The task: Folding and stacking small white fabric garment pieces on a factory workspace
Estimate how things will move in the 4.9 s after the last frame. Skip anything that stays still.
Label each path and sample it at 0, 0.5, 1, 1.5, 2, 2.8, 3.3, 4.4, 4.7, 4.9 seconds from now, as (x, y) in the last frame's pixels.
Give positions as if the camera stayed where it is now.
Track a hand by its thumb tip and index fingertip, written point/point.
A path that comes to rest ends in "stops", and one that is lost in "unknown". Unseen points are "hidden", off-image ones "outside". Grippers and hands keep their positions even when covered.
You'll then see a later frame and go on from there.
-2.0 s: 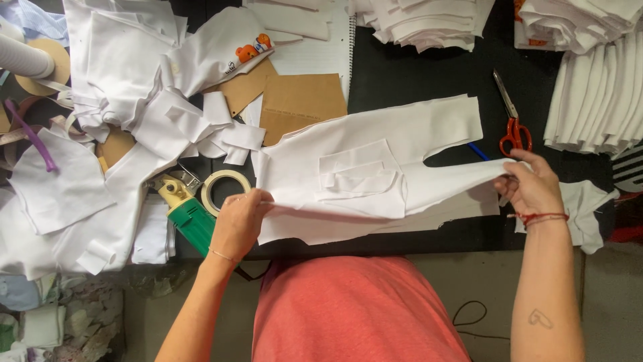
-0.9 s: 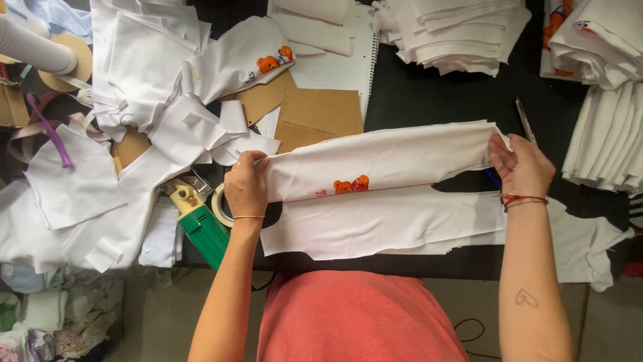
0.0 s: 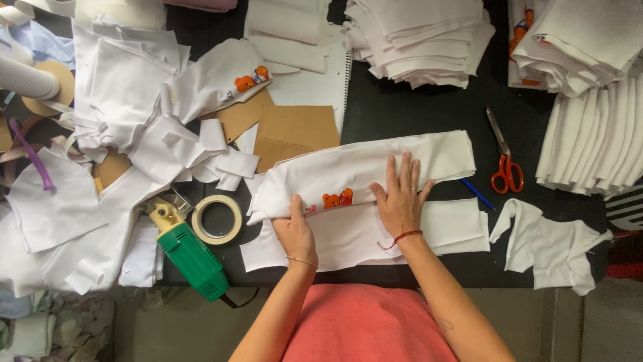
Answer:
white romper panel with bear print: (362, 176) (424, 161) (432, 154) (434, 159) (463, 160) outside (611, 139) stops
left hand: (299, 188)/(289, 195) (425, 210)/(445, 195) (396, 188)/(412, 173) (402, 191)/(392, 172) (437, 169)/(417, 160) (395, 244)/(393, 240) (342, 273)/(337, 262) (216, 245)/(214, 241) (94, 264)/(94, 258) (79, 271)/(61, 283)
right hand: (371, 184)/(391, 158) (445, 169)/(453, 153) (482, 164)/(525, 139) (495, 163)/(503, 146) (481, 177)/(450, 192) outside unknown

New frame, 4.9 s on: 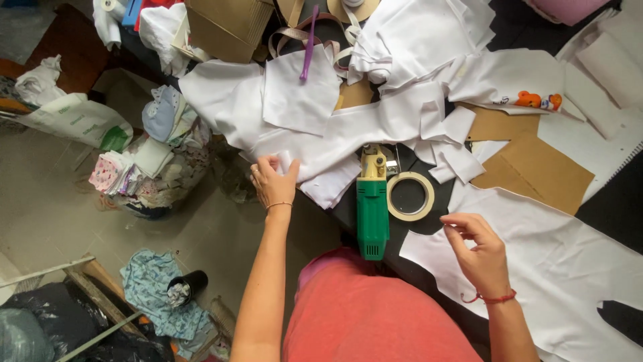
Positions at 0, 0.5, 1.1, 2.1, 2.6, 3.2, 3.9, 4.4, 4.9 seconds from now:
white romper panel with yellow stain: (342, 136) (342, 136) (340, 132) (384, 210) (545, 330) (531, 314) stops
small folded white fabric strip: (281, 162) (428, 181) (447, 118) hidden hidden hidden hidden hidden hidden
left hand: (292, 163)/(275, 162) (362, 181)/(369, 170) (312, 151)/(308, 151) (272, 167)/(283, 170) (456, 265)/(436, 258) (461, 245)/(447, 243) (464, 291)/(462, 289) (468, 300)/(462, 301) (452, 292)/(454, 296)
right hand: (447, 228)/(441, 222) (419, 185)/(420, 168) (390, 127)/(380, 122) (523, 249)/(500, 240) outside outside outside outside outside

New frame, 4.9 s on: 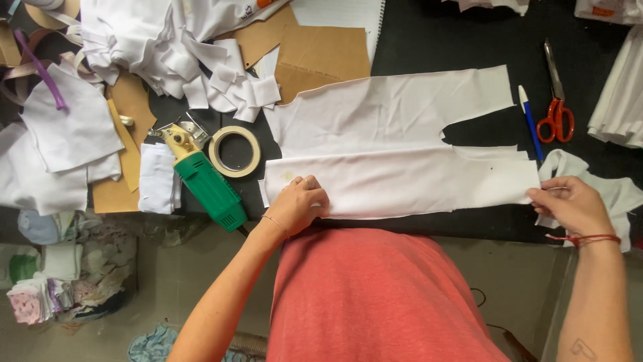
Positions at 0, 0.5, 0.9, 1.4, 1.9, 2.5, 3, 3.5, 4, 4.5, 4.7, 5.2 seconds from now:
white romper panel with yellow stain: (402, 183) (414, 174) (402, 153) (384, 152) (378, 149) (371, 147) outside hidden hidden hidden hidden hidden
plain white romper panel: hidden hidden (402, 182) (401, 204) (362, 270) (306, 265) (286, 252) (373, 264) (401, 171) (394, 174) (393, 173) (419, 161)
left hand: (321, 208)/(323, 210) (304, 170)/(313, 174) (312, 146)/(325, 139) (372, 225)/(374, 213) (313, 334)/(319, 322) (244, 324)/(255, 321) (254, 302)/(241, 297) (299, 306)/(294, 287) (308, 179)/(306, 152) (337, 204)/(337, 197) (335, 192)/(334, 198) (332, 154)/(325, 141)
right hand: (530, 192)/(542, 189) (584, 143)/(596, 136) (555, 117)/(570, 114) (380, 146)/(381, 124) (378, 138)/(378, 126) (374, 111)/(383, 110) outside (415, 283)/(428, 264) (507, 174)/(502, 152) (511, 180)/(508, 164) (512, 175)/(512, 171) (565, 137)/(566, 144)

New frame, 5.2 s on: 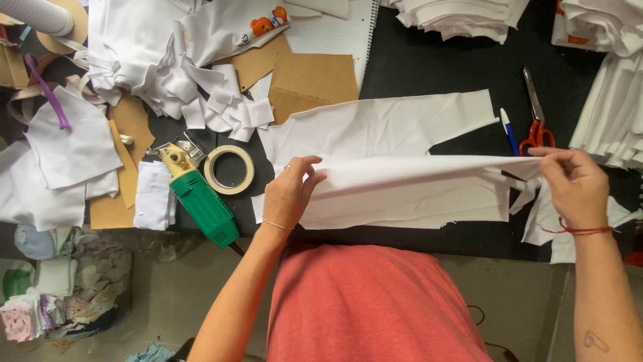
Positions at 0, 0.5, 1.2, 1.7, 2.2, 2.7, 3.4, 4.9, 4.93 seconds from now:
plain white romper panel: (407, 179) (430, 197) (382, 164) (354, 142) stops
white sleeve piece: (35, 191) (35, 191) (35, 191) (35, 191) (35, 191) (50, 187) (29, 194) (53, 184) (53, 184)
left hand: (322, 173)/(315, 161) (297, 192)/(287, 189) (279, 130)/(273, 113) (141, 198)/(138, 196) (9, 216)/(22, 216) (20, 222)/(20, 226) (8, 231)/(1, 232) (28, 220)/(31, 218) (27, 220)/(32, 217)
right hand: (544, 158)/(544, 164) (622, 127)/(621, 122) (501, 92)/(499, 85) (314, 198)/(314, 199) (205, 221)/(204, 219) (214, 224)/(213, 222) (208, 227)/(208, 224) (163, 251)/(160, 246) (163, 251)/(159, 247)

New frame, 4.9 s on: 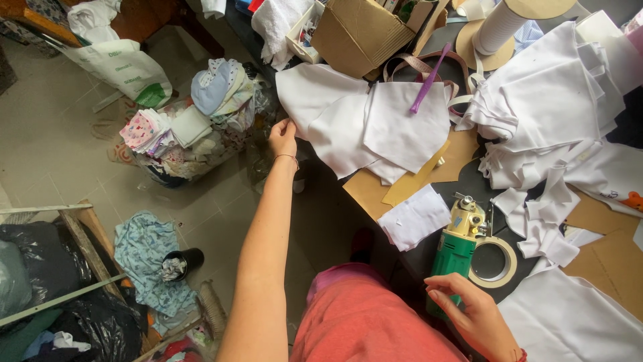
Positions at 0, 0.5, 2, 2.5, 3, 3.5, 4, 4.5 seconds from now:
white sleeve piece: (327, 113) (326, 115) (485, 105) outside outside outside outside outside
white fabric cuff piece: hidden hidden hidden hidden (556, 248) (556, 248) (588, 312) outside
left hand: (292, 121)/(290, 119) (289, 116)/(291, 119) (449, 149)/(433, 149) outside outside (566, 277)/(563, 275) (613, 318)/(607, 311) (564, 247)/(582, 251)
right hand: (433, 295)/(425, 284) (433, 294)/(426, 286) (481, 301)/(487, 269) outside outside outside outside/(622, 340) outside

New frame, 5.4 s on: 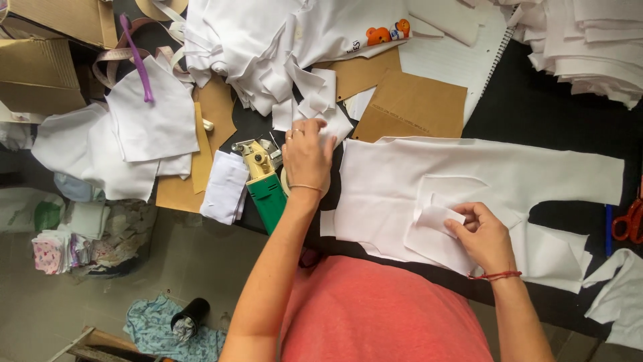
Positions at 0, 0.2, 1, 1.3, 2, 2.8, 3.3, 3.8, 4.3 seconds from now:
white fabric cuff piece: (440, 218) (441, 218) (401, 189) stops
wide white fabric strip: (334, 127) (334, 129) (440, 227) (445, 223) (446, 230) (499, 250) (479, 216) (469, 205) (482, 210)
narrow white fabric strip: hidden hidden hidden hidden (423, 241) (259, 169) (286, 166) (256, 171) (256, 171)
small curved white fabric piece: hidden hidden (312, 129) (312, 129) (312, 129) (312, 129) (312, 129) (311, 132) (276, 107)
left hand: (333, 140)/(320, 128) (335, 145)/(323, 138) (449, 231)/(457, 218) (458, 260)/(467, 249) (447, 257)/(446, 228) (211, 190)/(205, 187) (304, 184)/(304, 173) (318, 154)/(316, 144) (260, 107)/(257, 106)
right hand: (448, 225)/(456, 213) (451, 222)/(465, 204) (485, 212)/(435, 201) (512, 216)/(451, 201) (446, 237)/(450, 236) (597, 293)/(588, 294) (488, 217)/(489, 226) (469, 223)/(470, 225) (513, 232)/(513, 228)

